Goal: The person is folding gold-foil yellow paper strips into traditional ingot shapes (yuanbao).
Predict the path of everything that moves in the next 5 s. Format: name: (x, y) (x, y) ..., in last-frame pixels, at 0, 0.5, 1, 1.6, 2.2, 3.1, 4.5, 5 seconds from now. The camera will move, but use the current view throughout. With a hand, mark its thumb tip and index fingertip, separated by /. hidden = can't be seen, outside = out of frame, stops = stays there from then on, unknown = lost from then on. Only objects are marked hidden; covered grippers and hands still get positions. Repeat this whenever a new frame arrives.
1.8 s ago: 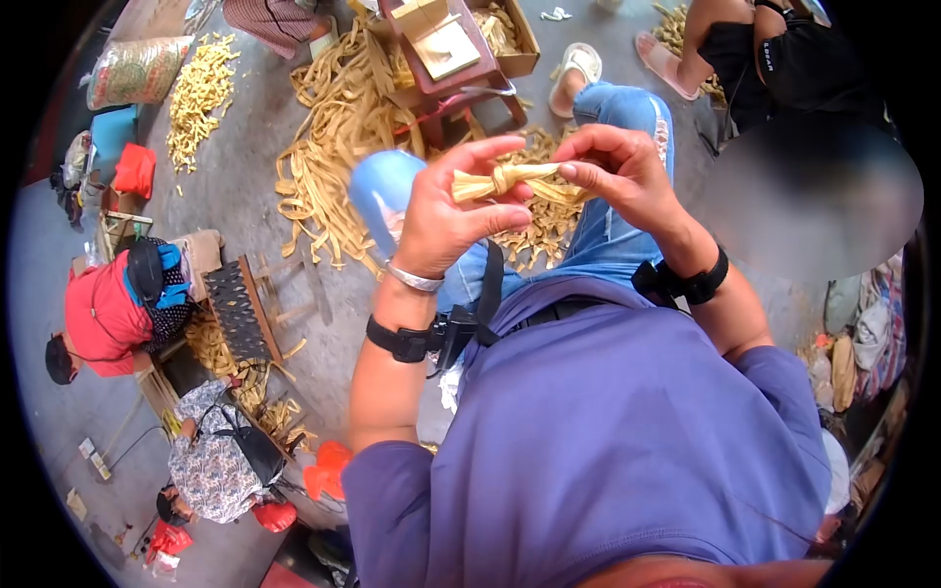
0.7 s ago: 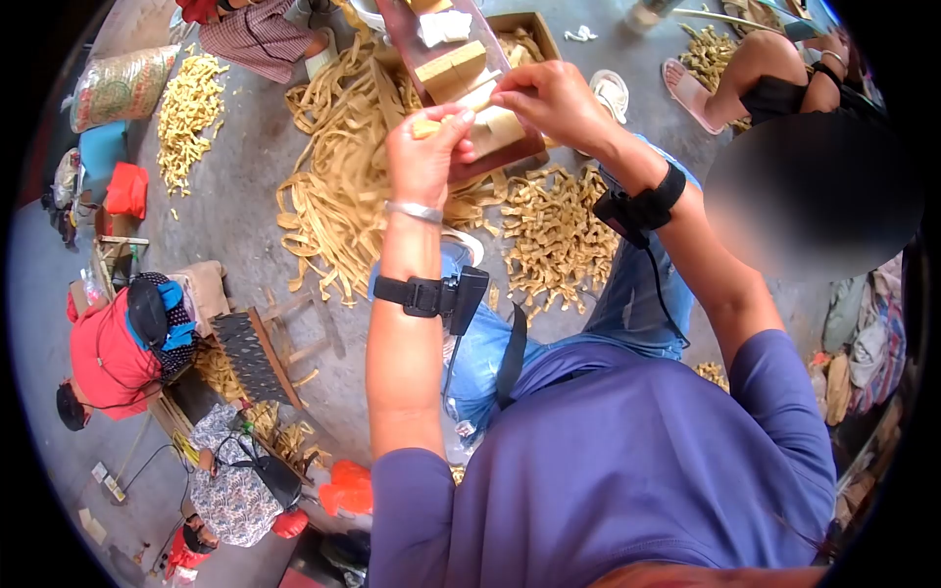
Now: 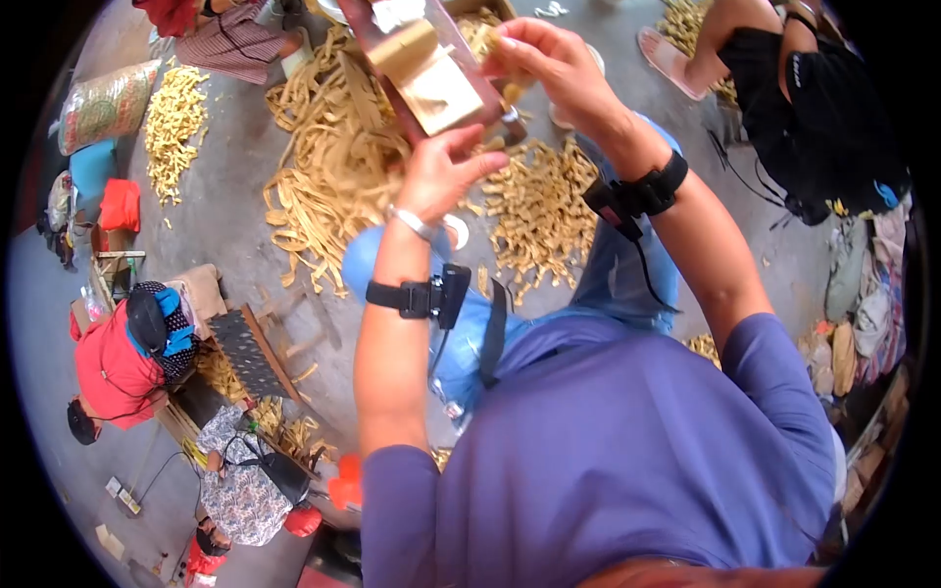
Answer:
long yellow strip: (494, 53) (626, 271) (613, 344) (602, 342) (572, 341) (454, 105) (660, 294) (629, 315)
left hand: (495, 148)/(484, 136) (615, 232)/(608, 216) (599, 356)/(599, 354) (590, 351)/(593, 334) (503, 354)/(496, 352) (433, 117)/(435, 123) (640, 319)/(636, 314) (622, 319)/(617, 320)
right hand: (500, 45)/(486, 47) (675, 314)/(646, 292) (613, 336)/(599, 313) (624, 355)/(596, 339) (614, 338)/(609, 330) (478, 98)/(473, 89) (665, 259)/(647, 248) (643, 325)/(627, 304)

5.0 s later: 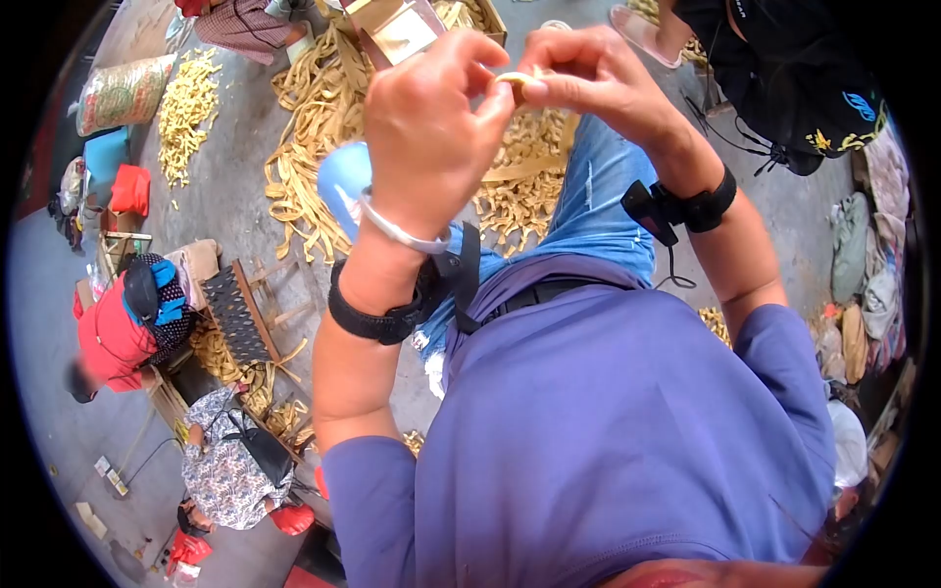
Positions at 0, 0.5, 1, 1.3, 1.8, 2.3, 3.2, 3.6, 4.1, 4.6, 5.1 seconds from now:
long yellow strip: (515, 84) (507, 124) (473, 118) (457, 104) (449, 89) (428, 58) (449, 26) (464, 71) (502, 78) (510, 84) (480, 91)
left hand: (508, 86)/(494, 77) (498, 125)/(491, 116) (421, 126)/(419, 118) (431, 125)/(428, 119) (451, 102)/(450, 91) (412, 65)/(421, 73) (390, 41)/(417, 54) (450, 45)/(459, 41) (492, 78)/(488, 68) (490, 94)/(487, 81) (439, 97)/(420, 66)
right hand: (530, 89)/(522, 92) (523, 140)/(496, 122) (510, 116)/(504, 106) (491, 101)/(488, 94) (460, 93)/(457, 85) (443, 51)/(438, 44) outside (480, 57)/(466, 60) (510, 61)/(500, 65) (520, 90)/(503, 84) (520, 96)/(511, 90)

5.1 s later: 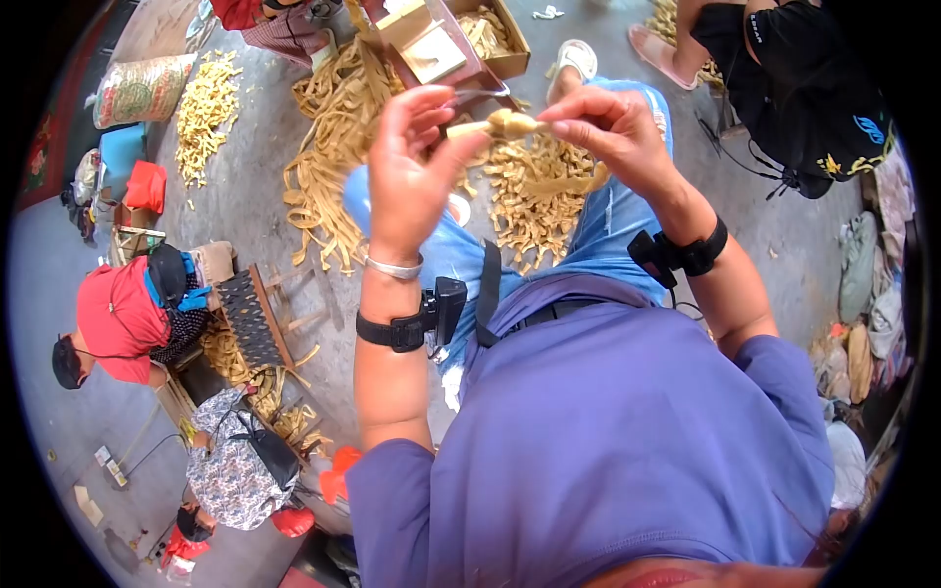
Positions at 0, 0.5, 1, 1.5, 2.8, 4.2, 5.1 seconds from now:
long yellow strip: (515, 125) (501, 113) (480, 101) (477, 111) (435, 44) (552, 118) (526, 147)
left hand: (476, 130)/(458, 97) (479, 124)/(470, 115) (430, 109)/(435, 132) (423, 113)/(427, 110) (418, 49)/(425, 59) (547, 116)/(537, 108) (539, 158)/(511, 124)
right hand: (552, 131)/(542, 125) (528, 102)/(526, 99) (512, 96)/(511, 92) (512, 108)/(513, 109) (443, 27)/(446, 26) (552, 128)/(545, 118) (555, 147)/(529, 141)

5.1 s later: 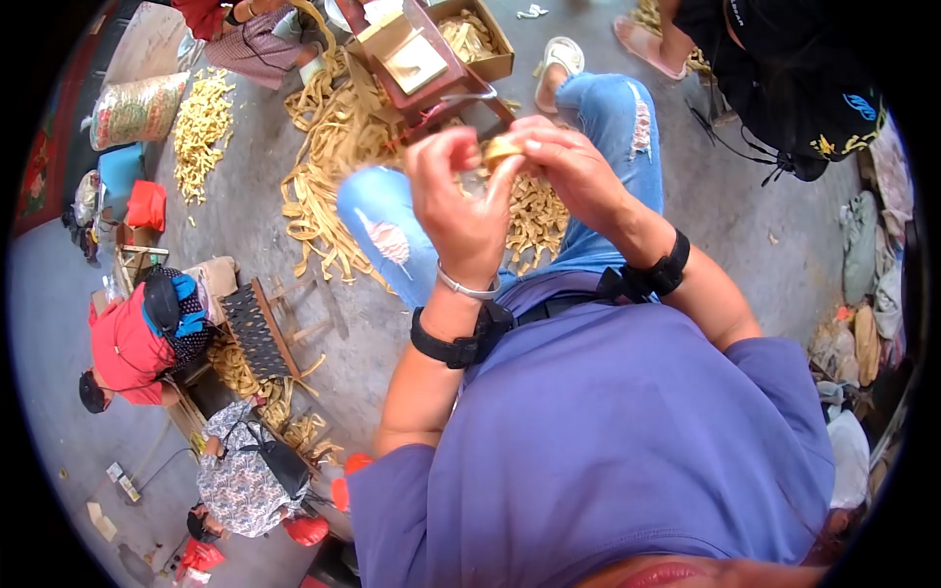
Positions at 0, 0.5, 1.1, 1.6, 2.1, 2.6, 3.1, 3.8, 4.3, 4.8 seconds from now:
long yellow strip: (501, 148) (508, 152) (497, 147) (479, 163) (466, 162) (457, 144) (448, 116) (434, 85) (404, 51) (447, 43)
left hand: (515, 158)/(484, 127) (497, 161)/(493, 151) (492, 160)/(471, 141) (447, 164)/(444, 167) (436, 154)/(445, 152) (464, 142)/(463, 127) (430, 137)/(428, 151) (424, 87)/(431, 90) (395, 55)/(398, 60) (432, 76)/(456, 87)
right hand: (531, 147)/(506, 142) (529, 167)/(500, 157) (506, 181)/(481, 153) (508, 164)/(494, 153) (502, 172)/(499, 166) (487, 143)/(484, 140) (478, 107)/(477, 107) (443, 83)/(437, 76) (416, 43)/(417, 40) (437, 10)/(429, 16)

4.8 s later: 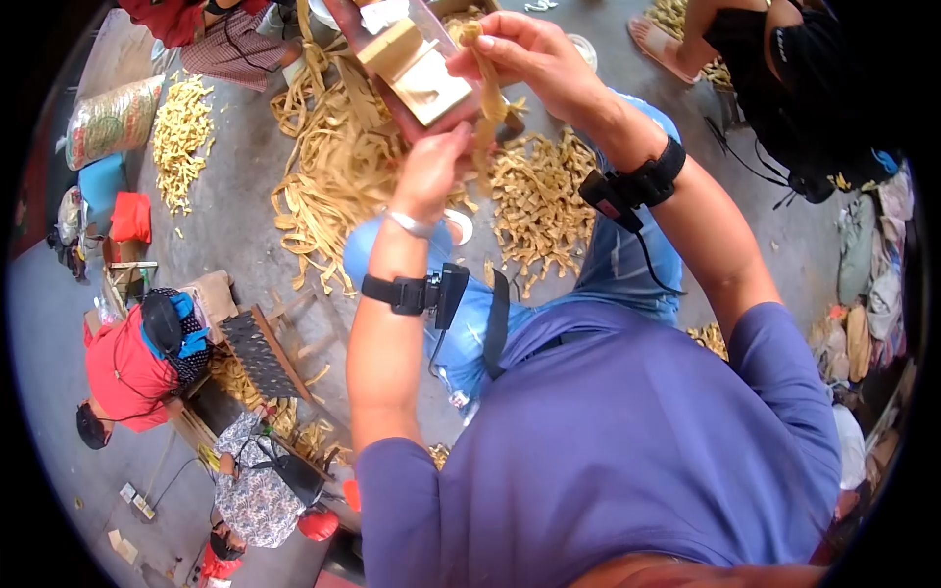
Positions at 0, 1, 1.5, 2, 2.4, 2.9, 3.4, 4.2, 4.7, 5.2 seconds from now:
long yellow strip: (488, 88) (588, 224) (605, 247) (604, 241) (575, 239) (555, 247) (535, 217) (496, 182) (487, 169) (445, 99)
left hand: (459, 117)/(484, 125) (574, 242)/(569, 239) (555, 235)/(565, 228) (584, 246)/(581, 236) (583, 253)/(574, 244) (484, 243)/(496, 240) (522, 225)/(525, 186) (481, 179)/(475, 180) (494, 196)/(487, 184) (434, 106)/(443, 121)
right hand: (476, 42)/(463, 46) (607, 193)/(591, 196) (604, 250)/(597, 232) (612, 252)/(589, 241) (603, 251)/(586, 227) (601, 262)/(595, 247) (570, 231)/(566, 213) (514, 198)/(535, 182) (500, 172)/(523, 180) (459, 100)/(454, 92)

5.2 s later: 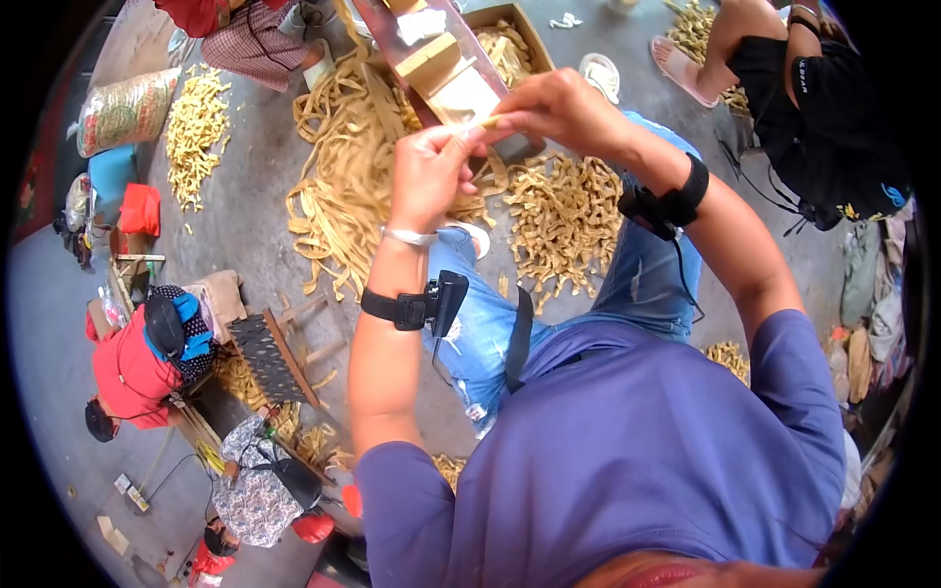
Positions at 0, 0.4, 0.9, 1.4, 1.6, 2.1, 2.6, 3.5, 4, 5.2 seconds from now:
long yellow strip: (490, 122) (465, 93) (515, 66) (595, 225) (629, 222) (644, 271) (637, 294) (621, 291) (604, 292) (549, 203)
left hand: (478, 129)/(485, 144) (452, 99)/(461, 110) (501, 142)/(519, 154) (569, 200)/(581, 191) (618, 244)/(620, 245) (635, 277)/(634, 275) (625, 299)/(633, 295) (617, 302)/(603, 301) (570, 309)/(568, 271) (471, 258)/(482, 240)
right hand: (505, 126)/(499, 115) (479, 82)/(478, 81) (525, 69)/(512, 65) (629, 229)/(620, 220) (656, 242)/(655, 235) (645, 276)/(643, 260) (637, 303)/(639, 288) (645, 305)/(629, 291) (649, 301)/(642, 290) (596, 259)/(585, 237)

